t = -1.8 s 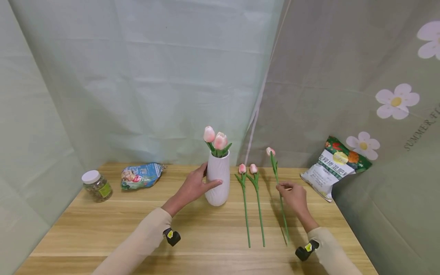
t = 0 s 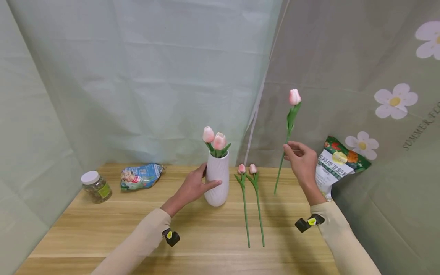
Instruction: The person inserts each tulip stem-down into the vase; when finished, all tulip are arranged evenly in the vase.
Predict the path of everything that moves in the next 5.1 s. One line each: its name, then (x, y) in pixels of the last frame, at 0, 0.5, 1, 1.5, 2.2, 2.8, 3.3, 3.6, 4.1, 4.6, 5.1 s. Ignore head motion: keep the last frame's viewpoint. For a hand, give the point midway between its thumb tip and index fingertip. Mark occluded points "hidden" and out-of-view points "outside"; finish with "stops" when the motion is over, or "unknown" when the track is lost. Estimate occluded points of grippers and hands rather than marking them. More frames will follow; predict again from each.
pink tulip with green stem: (287, 140) (287, 134) (290, 127) (294, 118) (289, 109) (275, 114) (260, 125) (252, 130) (244, 134) (233, 141) (230, 144)
right hand: (279, 144) (277, 138) (279, 131) (280, 122) (274, 112) (260, 118) (247, 128) (240, 135) (230, 141) (221, 149) (221, 150)

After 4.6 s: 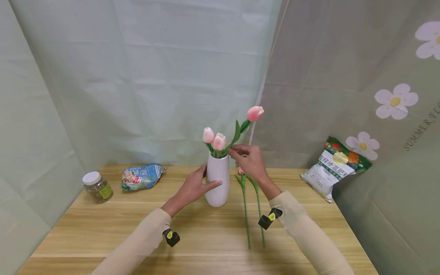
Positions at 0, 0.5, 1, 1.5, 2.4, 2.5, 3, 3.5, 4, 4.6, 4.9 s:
right hand: (221, 150) (222, 151) (221, 150) (229, 151) (251, 171) (252, 174) (254, 187) (252, 196) (251, 197) stops

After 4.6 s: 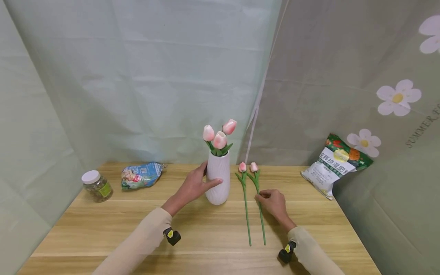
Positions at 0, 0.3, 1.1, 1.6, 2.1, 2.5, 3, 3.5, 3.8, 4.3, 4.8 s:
pink tulip with green stem: (258, 194) (259, 194) (261, 194) (266, 189) (267, 180) (270, 170) (274, 160) (276, 151) (279, 145) (281, 138) (285, 129)
right hand: (250, 196) (250, 196) (254, 196) (260, 191) (261, 182) (263, 173) (266, 163) (268, 154) (270, 147) (271, 141) (272, 134)

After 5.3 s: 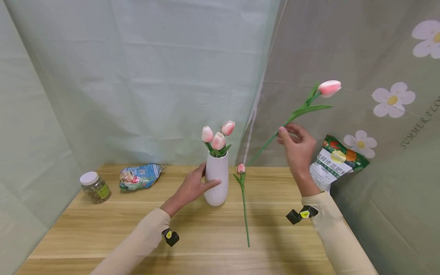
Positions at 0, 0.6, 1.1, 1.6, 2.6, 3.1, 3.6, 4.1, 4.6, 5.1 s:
pink tulip with green stem: (287, 124) (293, 114) (287, 111) (278, 114) (247, 132) (235, 140) (229, 145) stops
right hand: (276, 126) (278, 117) (272, 113) (264, 117) (233, 139) (223, 147) (223, 149) (220, 150) (219, 151) (231, 156)

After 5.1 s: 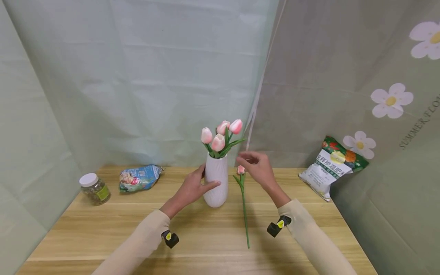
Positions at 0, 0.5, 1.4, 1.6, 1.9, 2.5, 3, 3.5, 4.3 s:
pink tulip with green stem: (243, 198) (243, 198) (243, 198) (243, 198) (243, 198) (243, 196) (244, 196) (246, 195) (251, 183)
right hand: (230, 158) (236, 173) (238, 196) (237, 196) (236, 198) (234, 199) (236, 199) (238, 198) (245, 185)

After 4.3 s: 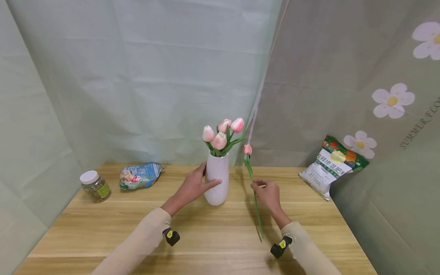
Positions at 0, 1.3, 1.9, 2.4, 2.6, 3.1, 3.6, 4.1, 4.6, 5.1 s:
pink tulip with green stem: (252, 181) (263, 152) (266, 144) (268, 141) (270, 139) (279, 129) (287, 122) (291, 114) (288, 112) (278, 114)
right hand: (246, 184) (255, 156) (258, 148) (258, 146) (260, 144) (269, 134) (274, 126) (275, 118) (273, 115) (263, 118)

